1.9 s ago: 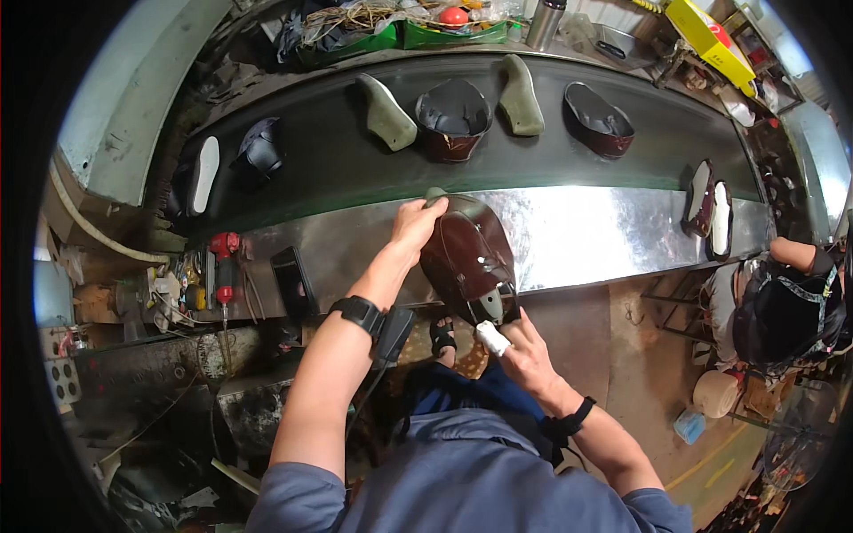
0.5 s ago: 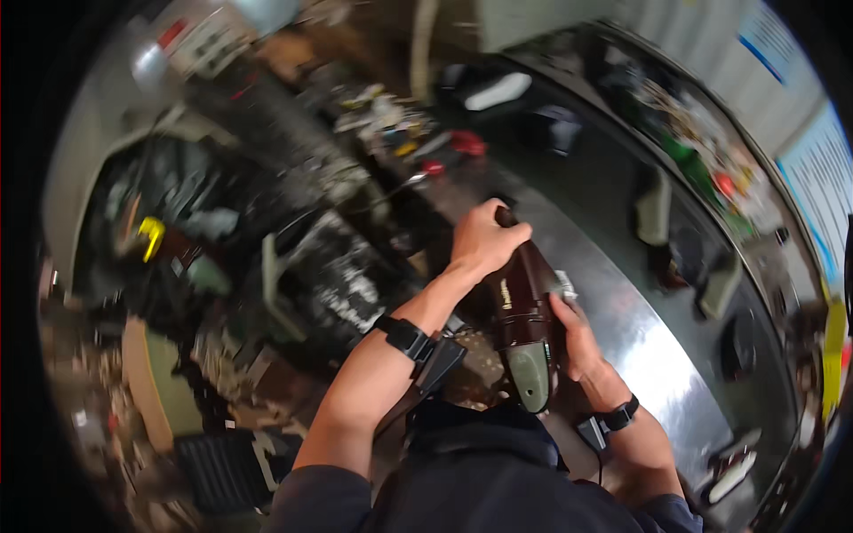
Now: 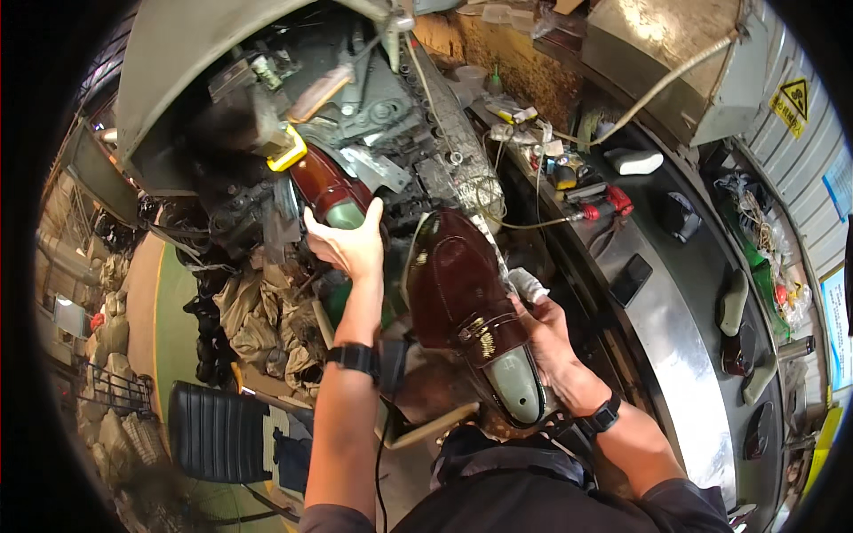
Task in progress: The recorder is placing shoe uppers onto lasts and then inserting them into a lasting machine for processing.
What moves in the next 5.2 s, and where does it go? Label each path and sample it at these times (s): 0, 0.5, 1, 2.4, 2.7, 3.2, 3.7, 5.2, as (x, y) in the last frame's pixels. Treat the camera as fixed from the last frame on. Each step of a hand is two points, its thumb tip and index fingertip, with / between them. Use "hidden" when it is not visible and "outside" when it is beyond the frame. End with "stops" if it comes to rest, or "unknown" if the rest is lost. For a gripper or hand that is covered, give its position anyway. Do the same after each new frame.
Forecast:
burgundy loafer on green last: (469, 313) (370, 276) (351, 247) (359, 246) stops
left hand: (381, 205)/(315, 205) (326, 290)/(327, 269) (313, 262)/(328, 261) (335, 260)/(347, 257) (330, 256)/(344, 251) (326, 261)/(343, 254) (329, 258)/(343, 255) (329, 254)/(358, 243)
right hand: (514, 294)/(511, 278) (409, 254)/(418, 249) (372, 224)/(371, 222) (374, 221)/(376, 217) (377, 224)/(375, 223) (374, 228)/(383, 221) (380, 226)/(387, 221) (387, 224)/(369, 244)

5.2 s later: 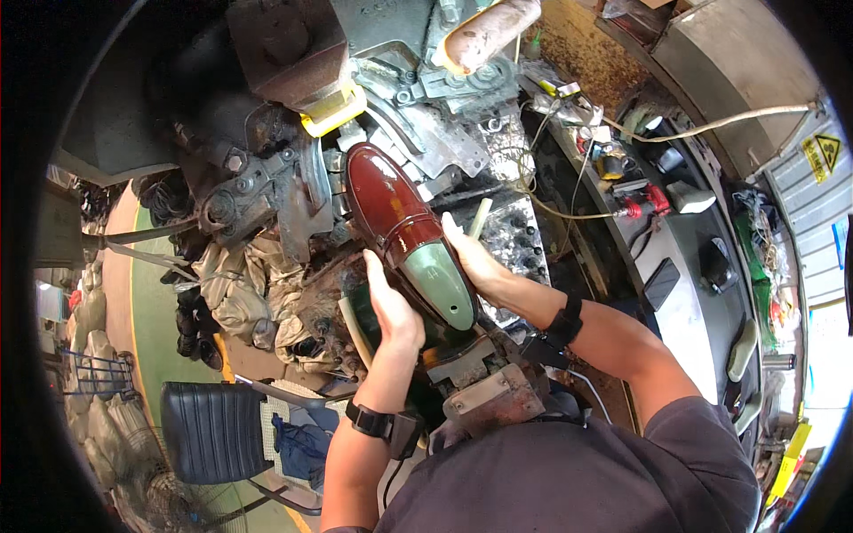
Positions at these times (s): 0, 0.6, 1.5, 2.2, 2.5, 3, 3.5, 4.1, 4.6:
burgundy loafer on green last: hidden hidden hidden (417, 391) (346, 401) (602, 363) (682, 408) (702, 465) (709, 494)
burgundy leather shoe upper: hidden hidden hidden hidden hidden (744, 469) (744, 469) (754, 458) (756, 440)
left hand: (366, 251)/(401, 234) (358, 252)/(391, 234) (381, 279)/(395, 284) (411, 404)/(387, 382) (219, 409)/(240, 400) (552, 244)/(563, 233) (703, 367)/(691, 374) (684, 398)/(682, 386) (685, 394)/(689, 380)
right hand: (446, 216)/(415, 235) (445, 223)/(410, 239) (435, 225)/(423, 243) (492, 286)/(487, 269) (440, 480)/(389, 429) (620, 458)/(684, 399) (709, 451)/(705, 441) (738, 475)/(737, 479) (734, 426)/(741, 432)

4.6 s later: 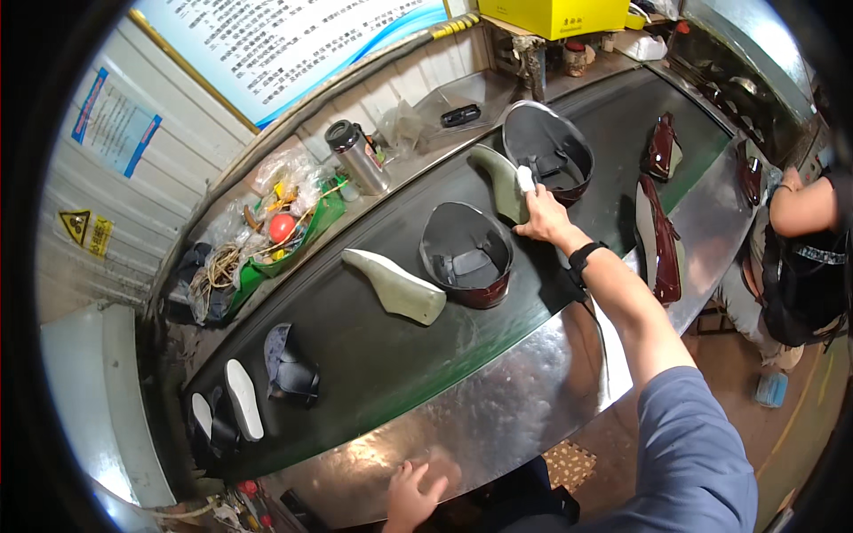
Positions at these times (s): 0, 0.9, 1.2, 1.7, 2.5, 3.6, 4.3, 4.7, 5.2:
burgundy leather shoe upper: (467, 255) (467, 255) (486, 240) (367, 372) (363, 509) outside hidden outside outside
green shoe last: (397, 286) (367, 349) (378, 507) (366, 504) (408, 517) outside outside outside outside
burgundy leather shoe upper: (548, 149) (508, 404) (497, 414) stops
green shoe last: (501, 184) (496, 460) (468, 471) stops
left hand: (440, 478)/(422, 458) (341, 352)/(364, 341) (383, 521)/(378, 497) (351, 501)/(341, 485) (328, 470)/(332, 471) outside unknown
right hand: (522, 221)/(534, 187) (531, 445)/(545, 428) (508, 253)/(521, 257) (412, 348)/(416, 325) (429, 532)/(408, 508) outside outside outside outside

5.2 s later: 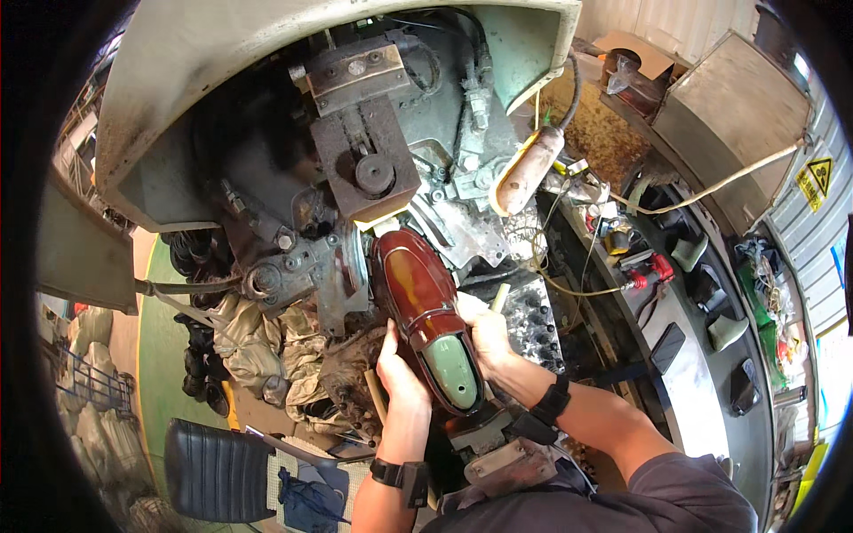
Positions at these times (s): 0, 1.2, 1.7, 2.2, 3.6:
left hand: (388, 321)/(407, 311) (383, 314)/(412, 306) (386, 326)/(422, 308) (432, 377)/(424, 374) (671, 389)/(671, 392)
right hand: (457, 304)/(447, 297) (463, 293)/(441, 308) (465, 306)/(429, 316) (502, 321)/(491, 331) (689, 510)/(729, 442)

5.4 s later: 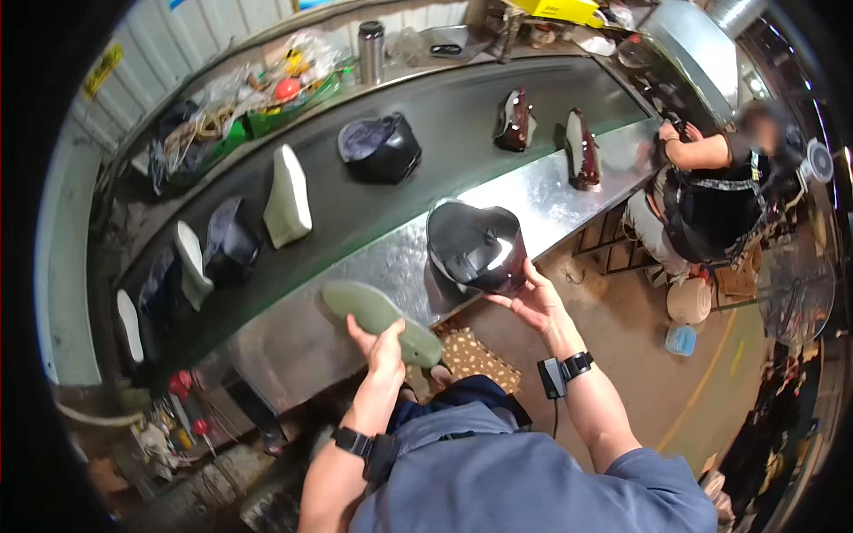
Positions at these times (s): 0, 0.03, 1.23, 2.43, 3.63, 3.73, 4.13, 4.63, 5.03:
burgundy leather shoe upper: (476, 247) (471, 249) (374, 324) outside outside outside stops
green shoe last: (381, 321) (379, 320) (404, 342) outside outside outside outside stops
left hand: (397, 323)/(352, 313) (398, 319)/(352, 313) (346, 288)/(326, 295) outside outside outside outside stops
right hand: (528, 262)/(511, 259) (527, 262)/(508, 261) (427, 370)/(420, 328) outside outside outside stops

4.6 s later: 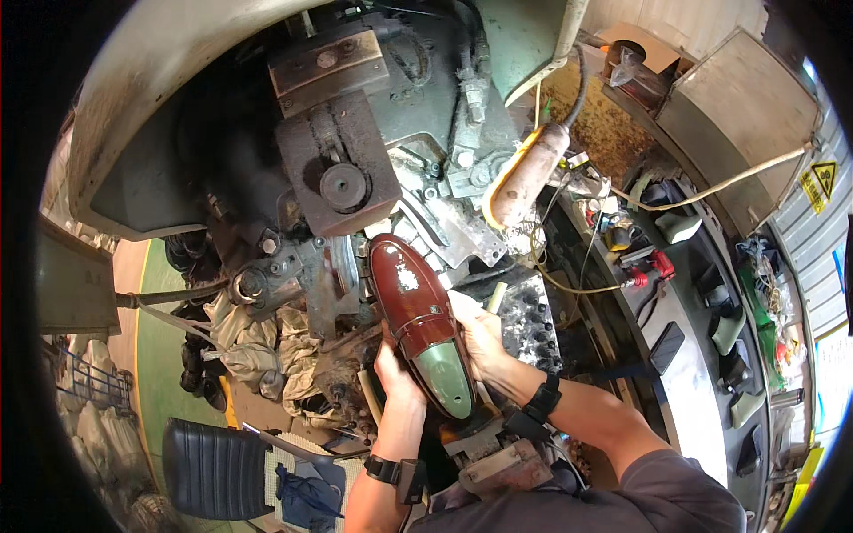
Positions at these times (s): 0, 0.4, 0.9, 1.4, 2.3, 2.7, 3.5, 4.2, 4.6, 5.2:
burgundy leather shoe upper: hidden hidden hidden hidden (357, 469) (535, 389) (740, 510) (748, 500) stops
green shoe last: hidden hidden hidden hidden (418, 511) (561, 449) (744, 503) (754, 498) stops
burgundy leather shoe upper: (411, 301) (411, 303) (413, 295) (405, 301) (447, 326) hidden hidden hidden hidden hidden
green shoe last: (443, 376) (444, 378) (445, 367) (439, 375) (471, 380) hidden hidden hidden hidden hidden
black fur-lined shoe upper: (749, 452) (749, 452) (749, 452) (749, 452) (749, 452) (749, 452) (749, 452) (772, 452) (708, 485) (720, 481)
green boot last with white insole: (745, 408) (745, 408) (745, 408) (745, 408) (745, 408) (745, 408) (745, 408) (745, 408) (759, 421) (737, 447)
left hand: (383, 323)/(406, 312) (381, 329)/(405, 316) (384, 329)/(411, 312) (389, 348)/(407, 349) (232, 420)/(255, 403) (463, 304)/(484, 301) (673, 398)/(667, 398) (711, 422)/(709, 418) (731, 440)/(744, 409) (688, 473)/(690, 478)
right hand: (452, 304)/(444, 295) (456, 303)/(442, 304) (458, 309)/(424, 319) (459, 327)/(453, 339) (484, 525)/(453, 459) (574, 508)/(639, 443) (739, 522)/(736, 517) (749, 469)/(747, 469) (701, 508)/(697, 505) (697, 515)/(693, 509)

